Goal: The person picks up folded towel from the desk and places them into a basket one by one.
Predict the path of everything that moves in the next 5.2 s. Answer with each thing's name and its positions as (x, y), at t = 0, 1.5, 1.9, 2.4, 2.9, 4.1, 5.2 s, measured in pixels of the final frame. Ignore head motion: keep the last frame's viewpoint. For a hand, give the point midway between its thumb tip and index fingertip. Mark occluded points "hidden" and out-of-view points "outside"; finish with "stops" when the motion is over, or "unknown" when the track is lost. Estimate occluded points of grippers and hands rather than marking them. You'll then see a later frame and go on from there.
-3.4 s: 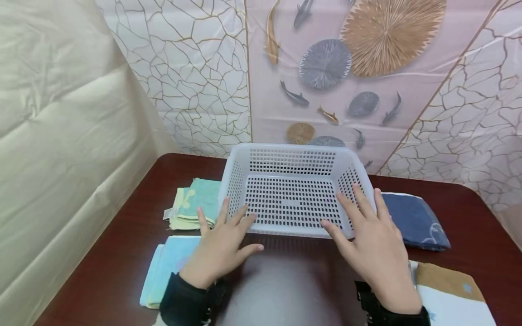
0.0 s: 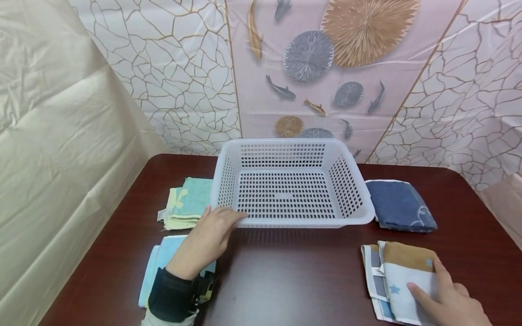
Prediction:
white and brown star towel: (405, 283) (342, 276) (321, 273) (306, 271) (302, 271) (307, 271) (298, 270)
left hand: (247, 220) (247, 219) (247, 220) (246, 220) (249, 219) (264, 252) (281, 257)
right hand: (424, 273) (357, 263) (337, 257) (321, 257) (325, 249) (339, 248) (324, 255)

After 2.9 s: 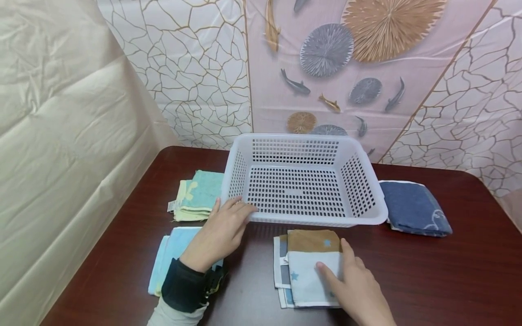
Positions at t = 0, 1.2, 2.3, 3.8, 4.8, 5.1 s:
white and brown star towel: (310, 268) (314, 268) (306, 267) (298, 269) (300, 271) (302, 268)
left hand: (259, 214) (273, 247) (290, 254) (280, 241) (285, 234) (287, 229)
right hand: (335, 248) (349, 247) (332, 254) (322, 256) (329, 255) (331, 251)

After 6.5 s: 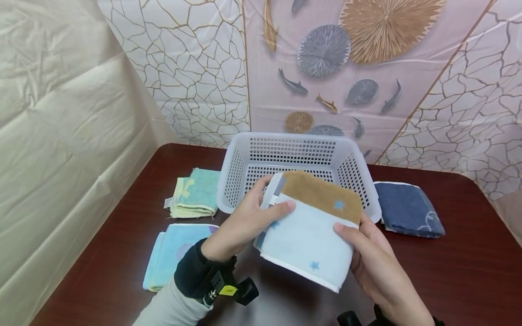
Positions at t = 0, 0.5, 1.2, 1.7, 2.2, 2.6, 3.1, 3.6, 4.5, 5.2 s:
white and brown star towel: (311, 228) (311, 211) (311, 189) (310, 179) (311, 174) (310, 168) (306, 163) (304, 164) (302, 161) (300, 160)
left hand: (292, 189) (292, 175) (291, 160) (291, 154) (294, 152) (294, 150) (294, 147) (291, 146) (290, 146) (284, 148)
right hand: (341, 211) (342, 193) (337, 172) (335, 167) (332, 161) (330, 155) (324, 151) (322, 154) (322, 147) (313, 149)

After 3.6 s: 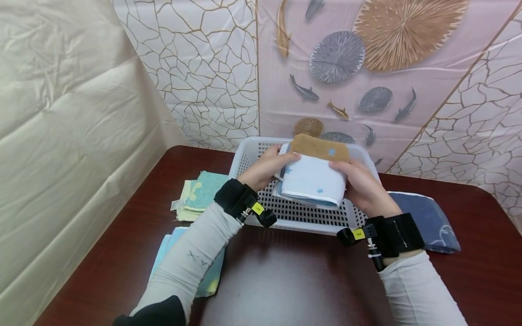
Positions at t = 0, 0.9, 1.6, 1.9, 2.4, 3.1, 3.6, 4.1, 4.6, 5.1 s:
white and brown star towel: (313, 171) (311, 167) (309, 166) (307, 166) (305, 169) (301, 177) (301, 185) (301, 188) stops
left hand: (301, 152) (299, 152) (293, 153) (292, 154) (292, 159) (288, 163) (291, 169) (293, 171) (289, 169) (292, 161)
right hand: (332, 161) (332, 154) (323, 155) (321, 155) (320, 159) (317, 167) (320, 172) (324, 175) (326, 175) (328, 175)

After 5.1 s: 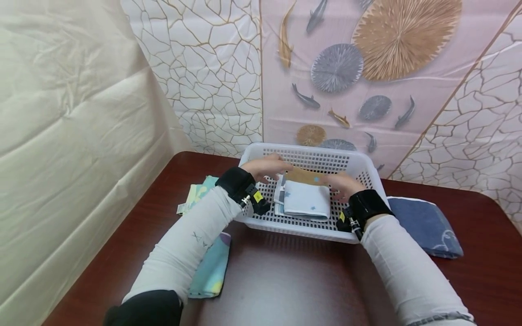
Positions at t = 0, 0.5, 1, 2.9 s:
left hand: (294, 166) (299, 176) (285, 188) (257, 220)
right hand: (330, 180) (340, 162) (362, 154) unknown

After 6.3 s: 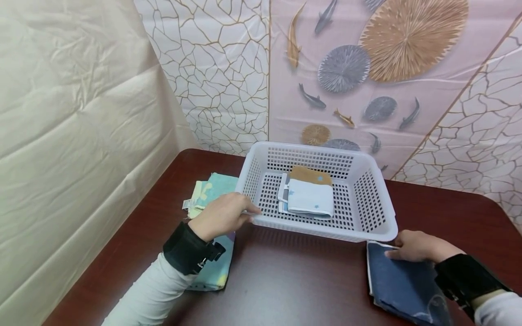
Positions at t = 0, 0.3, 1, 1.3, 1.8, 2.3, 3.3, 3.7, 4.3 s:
dark blue folded towel: hidden (394, 287) (363, 293) (352, 293) (339, 295) (323, 293) (317, 292) stops
left hand: (262, 216) (262, 215) (262, 215) (262, 215) (262, 215) (261, 216) (270, 223) (269, 242) (276, 258)

